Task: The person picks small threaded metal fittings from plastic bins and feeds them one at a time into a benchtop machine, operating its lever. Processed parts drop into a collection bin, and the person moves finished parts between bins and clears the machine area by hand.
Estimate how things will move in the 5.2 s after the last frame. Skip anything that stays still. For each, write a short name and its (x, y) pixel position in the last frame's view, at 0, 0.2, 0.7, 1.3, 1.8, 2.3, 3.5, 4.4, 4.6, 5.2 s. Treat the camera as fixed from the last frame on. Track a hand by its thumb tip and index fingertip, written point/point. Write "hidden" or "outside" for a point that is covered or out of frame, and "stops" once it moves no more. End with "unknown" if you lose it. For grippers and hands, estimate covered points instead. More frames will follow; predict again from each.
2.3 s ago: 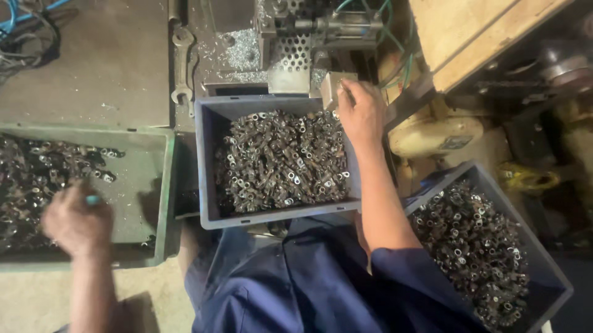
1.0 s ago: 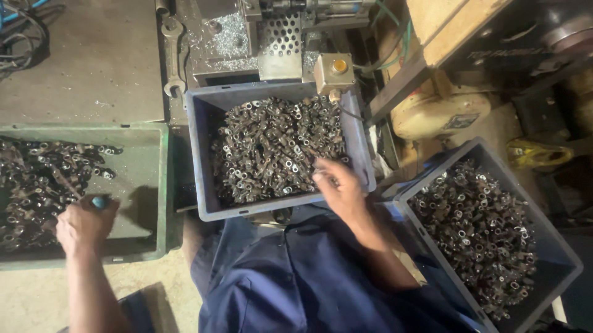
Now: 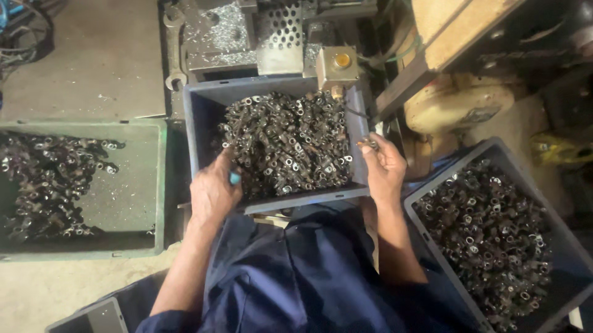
blue-handled screwdriver: (233, 165) (250, 147) (278, 163) (232, 159) (227, 3) (250, 3) (231, 176) (119, 173) (52, 173) (31, 185)
small metal fitting: (368, 143) (367, 145) (368, 144) (355, 150) (353, 144) (352, 142) outside hidden hidden hidden
left hand: (236, 175)/(231, 147) (252, 157)/(248, 142) (282, 172)/(284, 159) (227, 169)/(228, 159) (199, 8)/(199, 2) (226, 6)/outside (231, 185)/(230, 169) (134, 173)/(128, 164) (66, 188)/(66, 178) (62, 196)/(51, 195)
right hand: (363, 147)/(368, 132) (363, 150)/(368, 135) (365, 148)/(372, 134) (353, 150)/(356, 143) (360, 150)/(364, 144) (359, 151)/(362, 144) outside (325, 84)/(338, 51) (332, 128)/(353, 92) (342, 153)/(352, 137)

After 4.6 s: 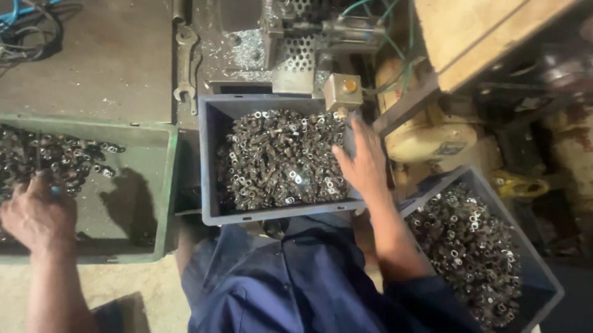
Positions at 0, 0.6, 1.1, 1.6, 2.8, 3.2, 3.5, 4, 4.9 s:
blue-handled screwdriver: (44, 174) (13, 187) (11, 184) (73, 187) (231, 179) (229, 175) (224, 120) (274, 40) (236, 171)
small metal fitting: hidden hidden hidden (110, 191) (356, 152) (356, 157) (351, 159) (348, 162) (294, 55)
left hand: (57, 191)/(58, 180) (45, 201)/(32, 199) (43, 199)/(31, 205) (103, 189)/(98, 183) (238, 183)/(233, 165) (234, 175)/(231, 162) (231, 115)/(230, 109) (246, 40)/(257, 31) (235, 174)/(235, 162)
right hand: (336, 147)/(356, 116) (342, 171)/(351, 156) (340, 171)/(347, 159) (311, 180)/(312, 164) (357, 160)/(363, 154) (358, 165)/(362, 159) (353, 167)/(356, 161) (350, 170)/(352, 164) (302, 66)/(301, 61)

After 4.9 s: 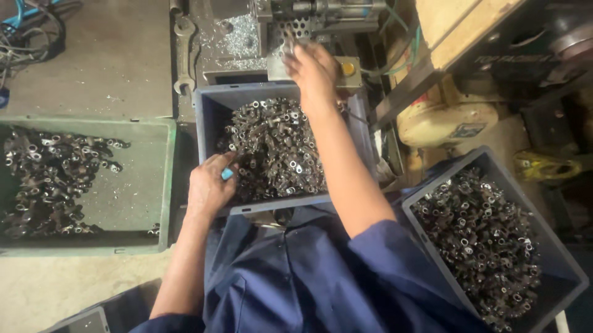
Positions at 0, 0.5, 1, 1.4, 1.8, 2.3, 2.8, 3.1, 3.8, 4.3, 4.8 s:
blue-handled screwdriver: (235, 162) (234, 162) (234, 160) (186, 165) (76, 169) (75, 191) (65, 193) (67, 191) (63, 197) (57, 193) (105, 182)
small metal fitting: (290, 39) (286, 13) (286, 9) hidden hidden hidden hidden hidden hidden hidden hidden
left hand: (235, 165)/(235, 153) (233, 164)/(233, 152) (233, 164)/(233, 151) (196, 159)/(190, 150) (82, 179)/(85, 171) (96, 202)/(90, 209) (73, 201)/(72, 205) (77, 203)/(77, 209) (74, 204)/(66, 214) (82, 209)/(73, 212) (129, 191)/(120, 181)
right hand: (299, 50)/(298, 45) (290, 7)/(291, 5) (280, 19)/(285, 6) (336, 77)/(344, 58) (338, 99)/(355, 66) (356, 154)/(371, 135) (356, 154)/(368, 138) (356, 154)/(366, 138) (355, 155)/(364, 140) (320, 173)/(338, 148) (290, 177)/(287, 160)

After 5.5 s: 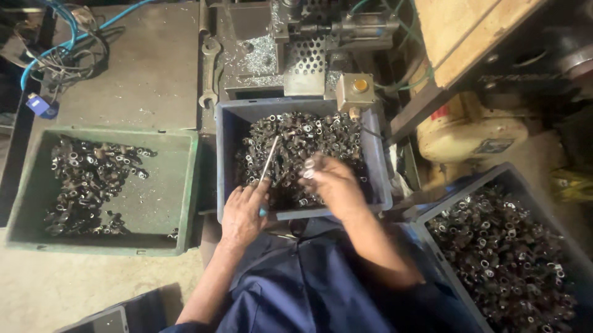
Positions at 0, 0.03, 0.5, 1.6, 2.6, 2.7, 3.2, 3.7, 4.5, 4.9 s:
blue-handled screwdriver: (264, 176) (266, 174) (257, 78) (252, 178) (252, 174) (252, 174) (174, 167) (117, 147) (121, 170) (135, 177)
small metal fitting: (309, 168) (317, 166) (367, 158) (309, 55) hidden hidden hidden hidden hidden hidden
left hand: (265, 205)/(266, 179) (264, 200)/(263, 176) (247, 82)/(255, 69) (253, 181)/(253, 170) (253, 183)/(253, 166) (253, 182)/(253, 165) (183, 162)/(178, 156) (130, 167)/(128, 153) (136, 179)/(138, 179) (170, 184)/(157, 181)
right hand: (317, 171)/(311, 162) (325, 170)/(320, 162) (369, 168)/(374, 159) (317, 65)/(315, 58) (318, 68)/(322, 50) (336, 87)/(341, 69) (354, 102)/(367, 77) (370, 167)/(385, 147) (366, 167)/(377, 153) (337, 176)/(343, 157)

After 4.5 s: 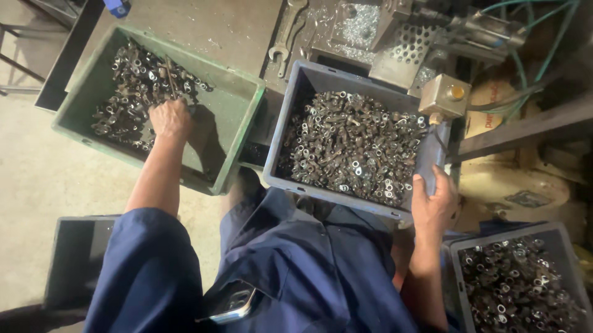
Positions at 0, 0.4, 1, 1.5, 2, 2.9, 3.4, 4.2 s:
blue-handled screwdriver: (174, 94) (191, 106) (333, 148) (305, 144) (301, 132) (372, 27) (401, 25) (303, 152)
small metal fitting: hidden (214, 123) (339, 163) (437, 168) (436, 169) (424, 165) (419, 166) (403, 49)
left hand: (185, 108)/(186, 108) (221, 125)/(209, 117) (322, 182)/(329, 163) (311, 166)/(311, 156) (296, 156)/(298, 126) (355, 27)/(367, 19) (380, 23)/(378, 19) (299, 160)/(307, 144)
right hand: (418, 177)/(434, 167) (388, 175)/(400, 160) (341, 166)/(337, 156) (444, 170)/(450, 163) (442, 172)/(451, 168) (425, 174)/(431, 169) (421, 174)/(426, 169) (413, 49)/(413, 45)

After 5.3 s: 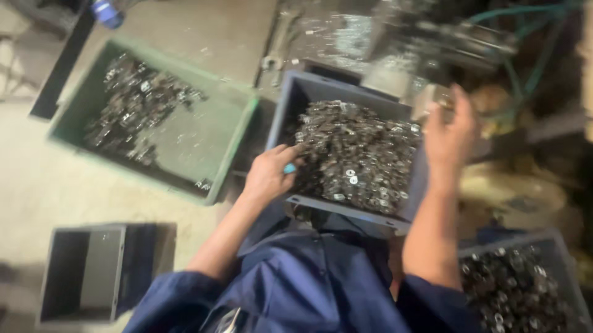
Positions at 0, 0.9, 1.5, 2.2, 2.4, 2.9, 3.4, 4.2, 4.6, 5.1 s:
blue-handled screwdriver: (296, 157) (175, 86) (175, 100) (291, 156) (291, 146) (299, 148) (300, 161) (335, 50) (380, 30) (325, 83)
small metal fitting: hidden hidden (198, 118) (315, 172) (357, 168) (435, 170) (425, 165) (411, 180) (406, 178) (411, 173)
left hand: (292, 169)/(301, 146) (187, 102)/(184, 98) (197, 114)/(192, 105) (309, 176)/(309, 175) (308, 171)/(304, 163) (297, 174)/(304, 146) (296, 179)/(299, 153) (332, 55)/(338, 45) (355, 26)/(359, 22) (331, 95)/(334, 84)
right hand: (432, 103)/(453, 85) (406, 186)/(426, 174) (402, 185)/(417, 172) (320, 179)/(319, 162) (366, 166)/(366, 152) (422, 175)/(443, 165) (418, 170)/(431, 161) (407, 184)/(415, 178) (404, 185)/(410, 179) (411, 179)/(416, 173)

